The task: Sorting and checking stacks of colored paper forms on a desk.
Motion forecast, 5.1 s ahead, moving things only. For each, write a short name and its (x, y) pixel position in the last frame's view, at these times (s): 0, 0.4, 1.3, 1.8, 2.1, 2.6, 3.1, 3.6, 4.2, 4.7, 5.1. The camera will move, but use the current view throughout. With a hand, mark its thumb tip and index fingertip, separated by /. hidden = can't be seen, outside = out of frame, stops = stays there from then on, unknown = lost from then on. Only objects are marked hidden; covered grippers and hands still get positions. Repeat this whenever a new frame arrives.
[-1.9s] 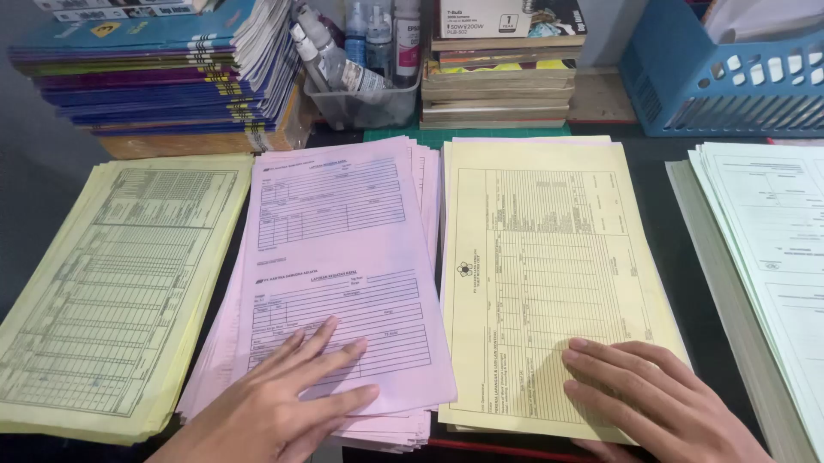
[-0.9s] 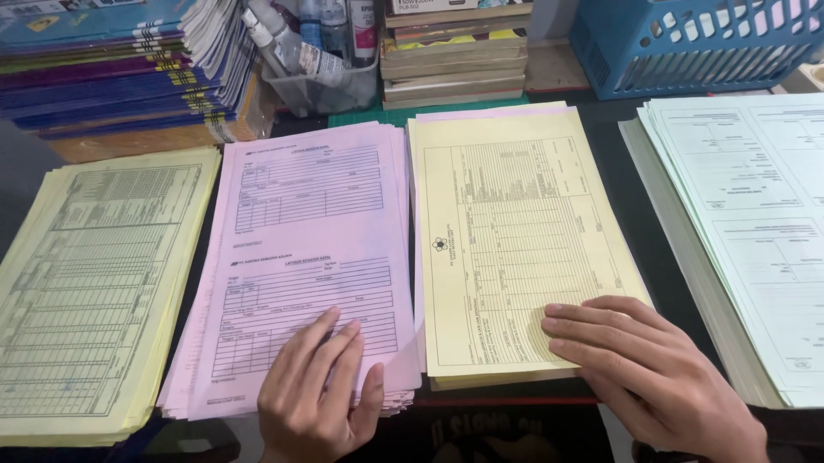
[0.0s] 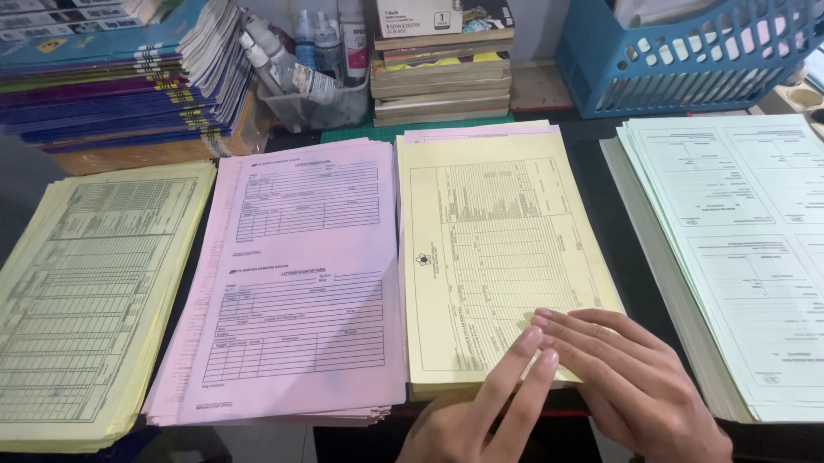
yellow form with round logo: (505, 255) (478, 268) (34, 300) (59, 309) (63, 300) (79, 300) stops
pink form with small boxes: hidden (494, 249) (494, 249) (494, 249) (494, 249) (494, 249) (501, 249) (508, 251) (503, 262) (469, 284) (348, 277)
left hand: (531, 398)/(550, 360) (491, 390)/(498, 369) (22, 424)/(4, 436) outside outside (26, 438)/(41, 408) (302, 369)/(302, 347) (343, 376)/(327, 360) (526, 386)/(540, 371) (483, 403)/(484, 388) (321, 401)/(346, 369)
right hand: (575, 375)/(538, 342) (565, 428)/(548, 343) (542, 365)/(534, 335) (542, 363)/(529, 333) (539, 369)/(528, 335) (528, 394)/(520, 343) (576, 369)/(551, 350) (606, 354)/(576, 345) (574, 401)/(557, 374) (554, 383)/(551, 344) (544, 359)/(540, 344)

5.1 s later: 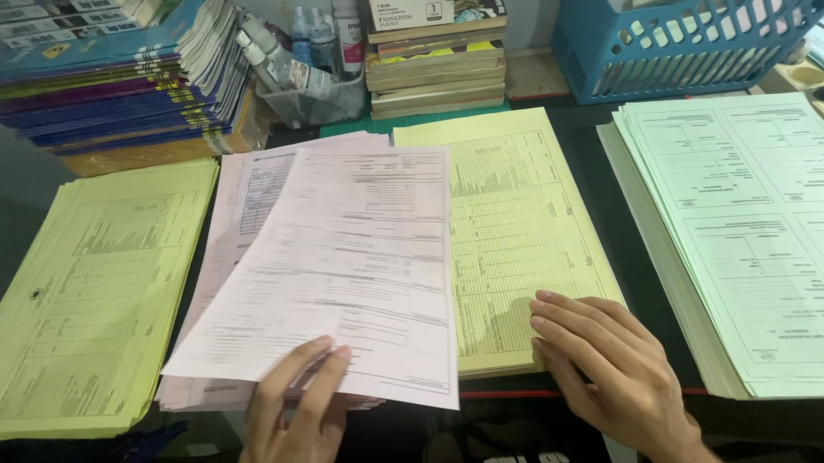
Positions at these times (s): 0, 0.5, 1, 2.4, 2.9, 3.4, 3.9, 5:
pink form with small boxes: (345, 268) (279, 261) (285, 265) (279, 272) stops
yellow form with round logo: (505, 235) (505, 235) (505, 235) (448, 251) (375, 237) (111, 267) (89, 297) (82, 285)
left hand: (322, 387)/(344, 355) (241, 363)/(268, 346) (313, 398)/(283, 350) (428, 349)/(447, 336) (359, 345)/(351, 337) (122, 375)/(120, 378) (59, 382)/(60, 382) (57, 418)/(88, 381)
right hand: (535, 341)/(530, 326) (509, 377)/(509, 340) (543, 372)/(507, 341) (541, 361)/(512, 339) (524, 350)/(515, 333) (519, 350)/(510, 331) stops

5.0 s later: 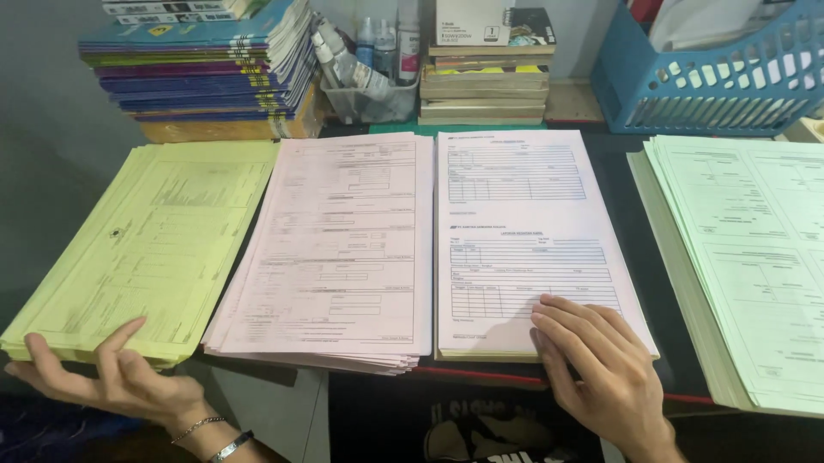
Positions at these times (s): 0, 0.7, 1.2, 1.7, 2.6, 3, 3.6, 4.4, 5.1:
pink form with two tables: (528, 231) (527, 233) (536, 249) (497, 237) (350, 234) (352, 240) (345, 240) stops
left hand: (125, 351)/(146, 326) (138, 348)/(137, 323) (529, 385)/(550, 345) (467, 329)/(465, 317) (296, 344)/(301, 325) (386, 387)/(371, 308) (394, 386)/(384, 316) (393, 388)/(376, 298) (314, 305)/(296, 277)
right hand: (540, 332)/(532, 320) (532, 351)/(517, 330) (548, 345)/(543, 350) (583, 340)/(576, 324) (559, 329)/(559, 316) (563, 330)/(560, 318) (601, 361)/(575, 337) (649, 320)/(642, 319) (585, 380)/(589, 329)

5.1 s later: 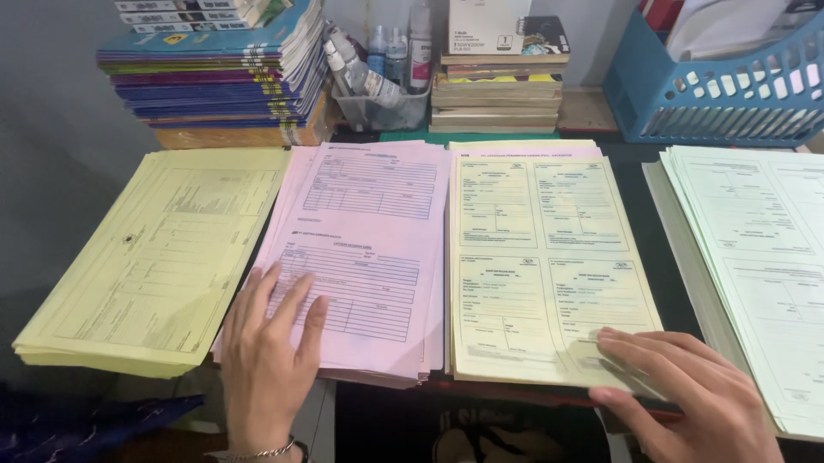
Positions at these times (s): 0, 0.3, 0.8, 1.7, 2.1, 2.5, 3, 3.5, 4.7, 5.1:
yellow form with four panels: (545, 255) (542, 252) (542, 252) (542, 252) (542, 252) (541, 252) (546, 258) (476, 251) (134, 228) (213, 178)
left hand: (324, 307)/(306, 277) (338, 297)/(310, 272) (326, 298)/(299, 267) (341, 261)/(309, 232) (356, 264)/(309, 244) (347, 258)/(308, 228) (465, 345)/(438, 311) (513, 361)/(504, 326) (95, 352)/(122, 314) (79, 307)/(77, 268)
right hand: (599, 393)/(605, 340) (574, 393)/(584, 336) (591, 393)/(565, 333) (581, 399)/(566, 324) (576, 396)/(568, 324) (578, 404)/(572, 323) (577, 413)/(595, 308) (565, 381)/(564, 309) (562, 342)/(564, 316) (561, 339)/(559, 318)

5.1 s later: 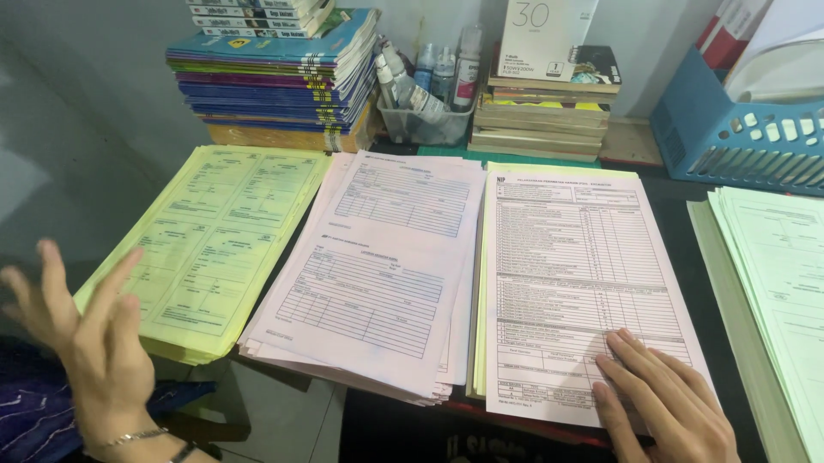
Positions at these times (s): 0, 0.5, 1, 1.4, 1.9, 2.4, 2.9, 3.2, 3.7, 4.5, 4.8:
pink checklist form: (583, 283) (583, 283) (583, 283) (583, 283) (583, 283) (583, 283) (583, 283) (590, 281) (594, 292) (410, 264) (391, 260)
left hand: (133, 291)/(133, 253) outside outside (288, 91)/(287, 92) (280, 103)/(280, 107) unknown
right hand: (597, 381)/(598, 358) (603, 375)/(600, 356) (597, 374)/(601, 353) (597, 370)/(600, 349) (596, 374)/(602, 351) (598, 375)/(604, 351) (584, 425)/(600, 364) (638, 437)/(603, 376) (645, 415)/(618, 388) (623, 393)/(614, 373) (624, 393)/(613, 374)

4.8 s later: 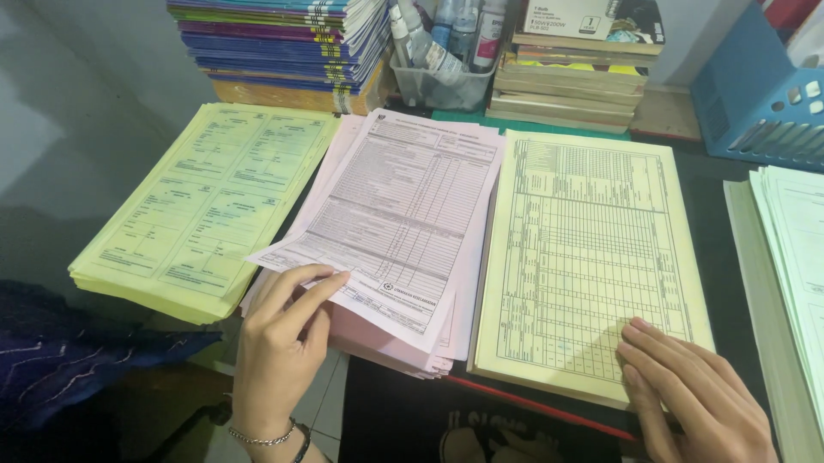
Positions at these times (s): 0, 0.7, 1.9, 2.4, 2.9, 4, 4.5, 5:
pink checklist form: (393, 221) (410, 221) (402, 228) (401, 224) (394, 223) stops
left hand: (316, 301)/(346, 274) (329, 296)/(325, 255) (319, 283)/(316, 255) (315, 280)/(315, 253) (309, 278)/(315, 257) stops
right hand: (625, 367)/(615, 348) (627, 366)/(617, 350) (523, 213)/(497, 173) (503, 201)/(439, 128) (491, 183)/(435, 119) (491, 170)/(443, 125) (486, 141)/(445, 127) (511, 141)/(450, 123)

